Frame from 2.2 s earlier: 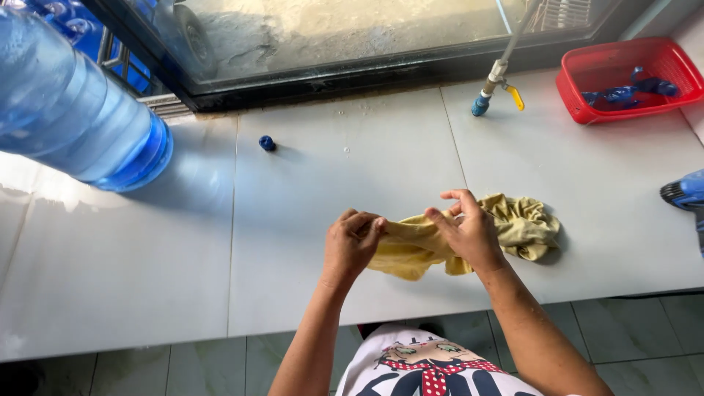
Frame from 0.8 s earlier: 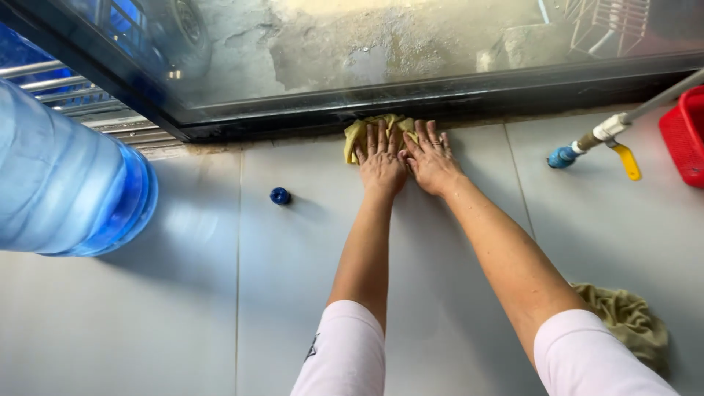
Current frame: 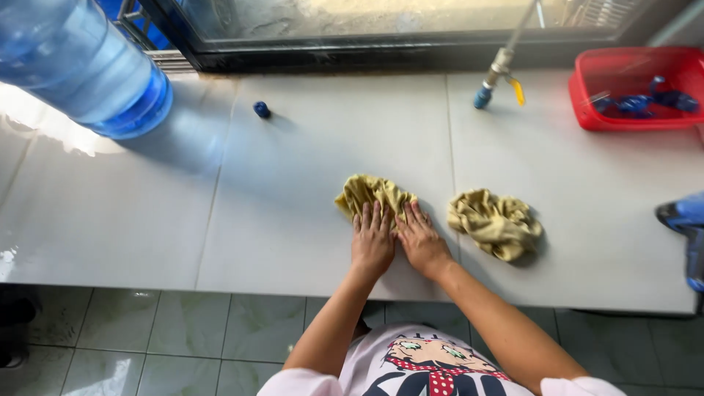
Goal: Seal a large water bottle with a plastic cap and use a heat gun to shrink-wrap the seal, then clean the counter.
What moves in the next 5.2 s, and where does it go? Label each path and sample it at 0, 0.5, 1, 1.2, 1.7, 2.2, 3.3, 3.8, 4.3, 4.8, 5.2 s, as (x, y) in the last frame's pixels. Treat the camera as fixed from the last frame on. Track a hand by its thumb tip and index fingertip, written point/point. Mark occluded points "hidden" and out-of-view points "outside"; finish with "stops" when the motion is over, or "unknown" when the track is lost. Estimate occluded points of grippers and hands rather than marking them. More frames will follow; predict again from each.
bright yellow cloth: (374, 201) (409, 253) (405, 143) (417, 121) (471, 178) (482, 220) (482, 207) stops
pale yellow cloth: (495, 223) (495, 223) (495, 223) (495, 223) (495, 223) (495, 223) (401, 226) (370, 148) (379, 226) (578, 269) (571, 236)
left hand: (395, 232)/(386, 207) (428, 278)/(424, 253) (420, 163)/(423, 142) (440, 139)/(438, 117) (503, 219)/(500, 191) (500, 269)/(489, 239) (409, 255)/(403, 231) (376, 166)/(375, 144) (387, 257)/(386, 235) (562, 298)/(568, 279) (557, 265)/(565, 242)
right hand: (401, 235)/(399, 216) (430, 285)/(429, 260) (421, 170)/(429, 151) (444, 145)/(443, 126) (518, 224)/(511, 200) (509, 272)/(504, 244) (418, 253)/(404, 231) (367, 181)/(375, 126) (390, 251)/(386, 232) (561, 299)/(574, 275) (548, 269)/(575, 237)

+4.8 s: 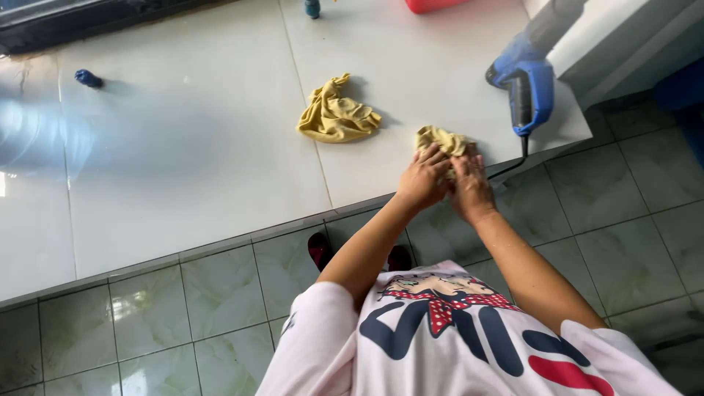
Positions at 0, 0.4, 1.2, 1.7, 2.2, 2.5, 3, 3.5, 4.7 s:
pale yellow cloth: (444, 148) (439, 118) (428, 41) (401, 164) (286, 166) (259, 135) (281, 90) (278, 82) (280, 83)
left hand: (445, 180)/(447, 161) (439, 151)/(443, 128) (428, 81)/(431, 58) (411, 206)/(408, 178) (303, 191)/(296, 171) (273, 153)/(269, 136) (305, 109)/(298, 93) (299, 105)/(294, 90) (295, 107)/(297, 90)
right hand: (448, 182)/(451, 156) (437, 159)/(450, 119) (426, 87)/(441, 49) (411, 204)/(407, 171) (315, 184)/(299, 173) (293, 132)/(289, 126) (356, 13)/(359, 10) outside outside/(339, 4)

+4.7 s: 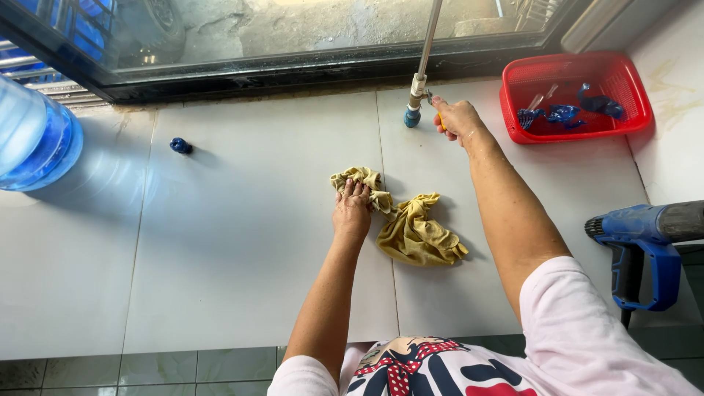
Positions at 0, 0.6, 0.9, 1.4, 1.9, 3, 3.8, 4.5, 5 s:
pale yellow cloth: (360, 186) (361, 187) (357, 203) (340, 179) (342, 121) (254, 300) (250, 140) (241, 116) (246, 117)
left hand: (363, 203)/(367, 186) (369, 206)/(368, 186) (366, 234)/(363, 211) (335, 201)/(337, 179) (337, 141)/(341, 126) (250, 333)/(245, 308) (256, 158)/(252, 137) (239, 121)/(237, 117) (240, 116)/(243, 118)
right hand: (433, 99)/(437, 125) (396, 153)/(405, 135) (355, 244)/(353, 220) (337, 202)/(327, 177) (333, 138)/(326, 118) (264, 344)/(245, 318) (264, 155)/(249, 133) (248, 116)/(239, 110) (245, 113)/(243, 115)

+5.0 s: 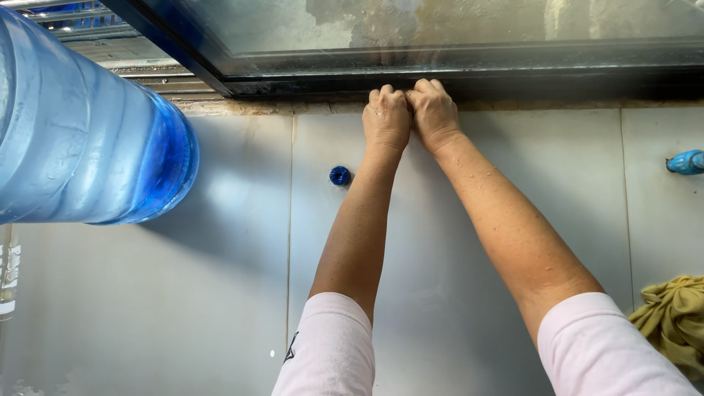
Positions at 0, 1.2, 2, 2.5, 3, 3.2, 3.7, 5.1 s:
pale yellow cloth: (408, 105) (411, 199) (408, 116) (452, 206) (451, 94) (434, 135) (401, 92) (390, 112)
left hand: (399, 101)/(400, 104) (404, 228)/(396, 195) (399, 114)/(400, 106) (447, 237)/(452, 208) (443, 104)/(443, 100) (425, 159)/(432, 142) (398, 106)/(396, 102) (383, 123)/(385, 111)
right hand: (410, 100)/(407, 102) (413, 222)/(407, 196) (410, 104)/(402, 96) (465, 233)/(461, 207) (456, 100)/(450, 87) (453, 153)/(442, 132) (416, 103)/(402, 85) (407, 117)/(392, 104)

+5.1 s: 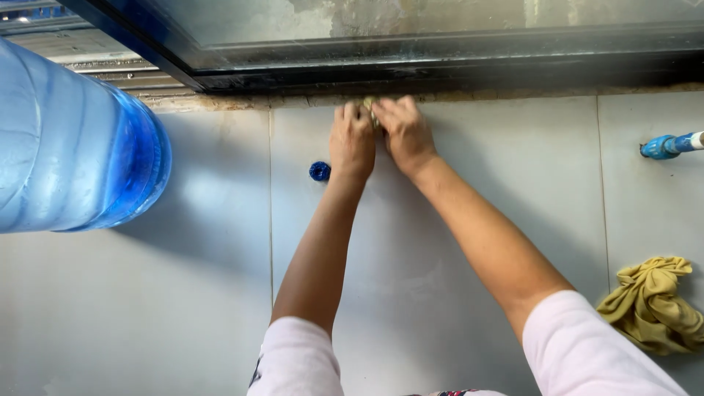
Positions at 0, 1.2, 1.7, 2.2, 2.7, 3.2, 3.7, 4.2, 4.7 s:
pale yellow cloth: (371, 112) (415, 270) (389, 366) (397, 277) (380, 114) (348, 170) (405, 374) outside outside
left hand: (363, 124)/(365, 112) (408, 297)/(398, 273) (367, 357)/(351, 314) (378, 334)/(378, 303) (382, 179)/(390, 148) (354, 243)/(367, 212) outside outside outside
right hand: (388, 118)/(372, 104) (442, 294)/(437, 281) (450, 353)/(459, 323) (394, 289)/(410, 252) (385, 123)/(371, 89) (363, 190)/(340, 159) (415, 382)/(422, 355) outside outside

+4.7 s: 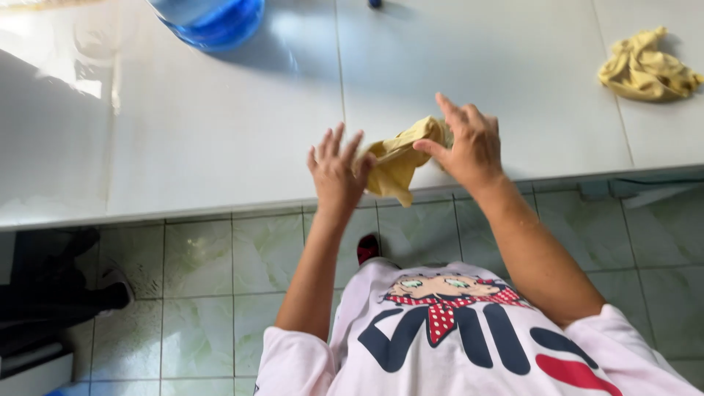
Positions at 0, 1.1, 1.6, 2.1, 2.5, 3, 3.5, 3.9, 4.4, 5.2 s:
pale yellow cloth: (400, 157) (394, 25) (393, 111) (352, 147) (341, 63) outside (338, 57) (319, 151) (314, 61) outside
left hand: (369, 158)/(361, 140) (384, 50)/(385, 31) (361, 150)/(378, 132) (348, 175)/(336, 148) (338, 85)/(330, 59) (324, 4)/outside (328, 84)/(329, 65) (300, 177)/(308, 156) (309, 83)/(305, 58) (309, 17)/outside
right hand: (414, 145)/(439, 98) (389, 35)/(389, 11) (390, 136)/(387, 116) (359, 162)/(350, 146) (349, 80)/(343, 61) outside (336, 81)/(338, 58) (322, 178)/(323, 156) (314, 80)/(313, 59) (312, 9)/outside

